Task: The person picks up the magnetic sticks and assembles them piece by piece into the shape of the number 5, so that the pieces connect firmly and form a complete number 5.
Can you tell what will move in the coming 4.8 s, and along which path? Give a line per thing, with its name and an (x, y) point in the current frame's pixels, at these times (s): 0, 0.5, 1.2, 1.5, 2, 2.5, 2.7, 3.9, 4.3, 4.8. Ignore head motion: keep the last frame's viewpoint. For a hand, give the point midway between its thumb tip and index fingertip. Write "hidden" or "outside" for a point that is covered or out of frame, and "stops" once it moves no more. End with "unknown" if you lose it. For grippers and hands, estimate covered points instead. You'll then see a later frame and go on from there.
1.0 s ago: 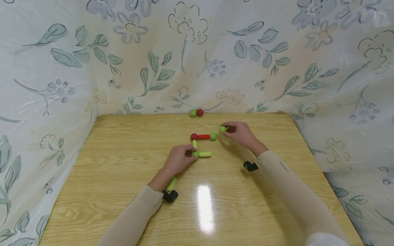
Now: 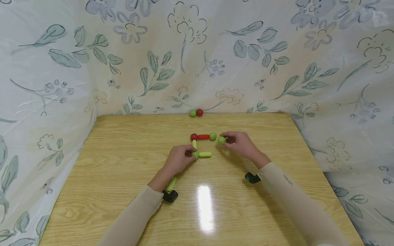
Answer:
green magnetic ball: (222, 140) (220, 145) (215, 153) (215, 153) (214, 152) (215, 152) (214, 152) stops
left hand: (198, 156) (198, 156) (198, 155) (198, 155) (197, 154) (198, 154) (197, 153) (186, 153) (171, 170) (170, 177)
right hand: (223, 141) (220, 146) (216, 153) (215, 153) (214, 152) (215, 152) (215, 151) stops

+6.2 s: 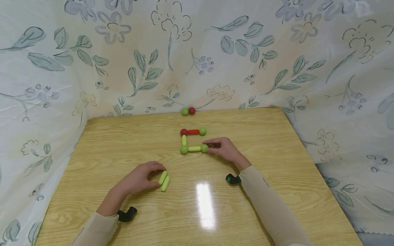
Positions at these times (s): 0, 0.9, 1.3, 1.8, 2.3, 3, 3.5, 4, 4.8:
lime green magnetic stick: (163, 178) (172, 168) (183, 165) (194, 160) (200, 157) (205, 157) stops
left hand: (163, 178) (173, 170) (184, 167) (195, 163) (201, 159) (206, 159) stops

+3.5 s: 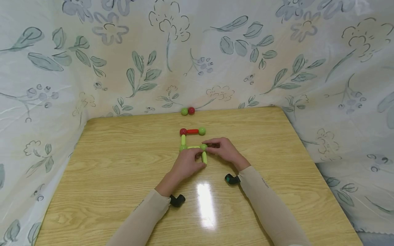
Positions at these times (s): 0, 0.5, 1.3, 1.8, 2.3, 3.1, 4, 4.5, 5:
left hand: (206, 160) (206, 159) (206, 159) (196, 149) (178, 135) (174, 125) (176, 117) (178, 113) (179, 112)

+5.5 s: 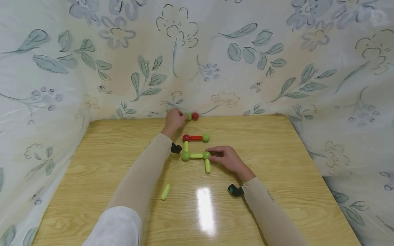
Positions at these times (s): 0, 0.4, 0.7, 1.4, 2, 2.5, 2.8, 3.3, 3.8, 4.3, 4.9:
green magnetic ball: (189, 117) (189, 118) (189, 118) (186, 118) (183, 120) (183, 124) (182, 128) (184, 135) (186, 145) (192, 156) (201, 169)
left hand: (186, 116) (189, 116) (188, 117) (186, 118) (183, 121) (183, 125) (182, 128) (185, 135) (187, 146) (193, 158) (202, 172)

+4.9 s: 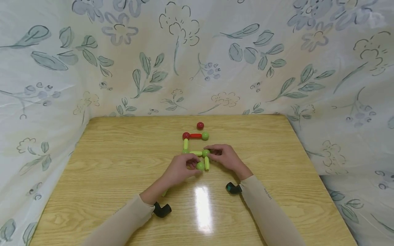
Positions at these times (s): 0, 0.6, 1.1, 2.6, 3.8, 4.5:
green magnetic ball: (200, 166) (204, 174) (206, 174) stops
left hand: (202, 169) (206, 177) (207, 177) (209, 177) (167, 173) (168, 182)
right hand: (207, 153) (207, 153) (207, 152) (207, 153) (212, 172) (210, 178)

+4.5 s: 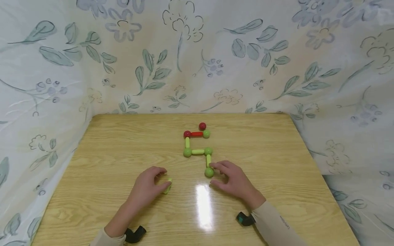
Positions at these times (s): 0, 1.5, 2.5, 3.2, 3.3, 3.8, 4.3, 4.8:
lime green magnetic stick: (167, 186) (168, 181) (181, 174) (191, 172) (192, 171) (196, 172) stops
left hand: (169, 178) (172, 184) (185, 176) (195, 173) (196, 173) (200, 173) stops

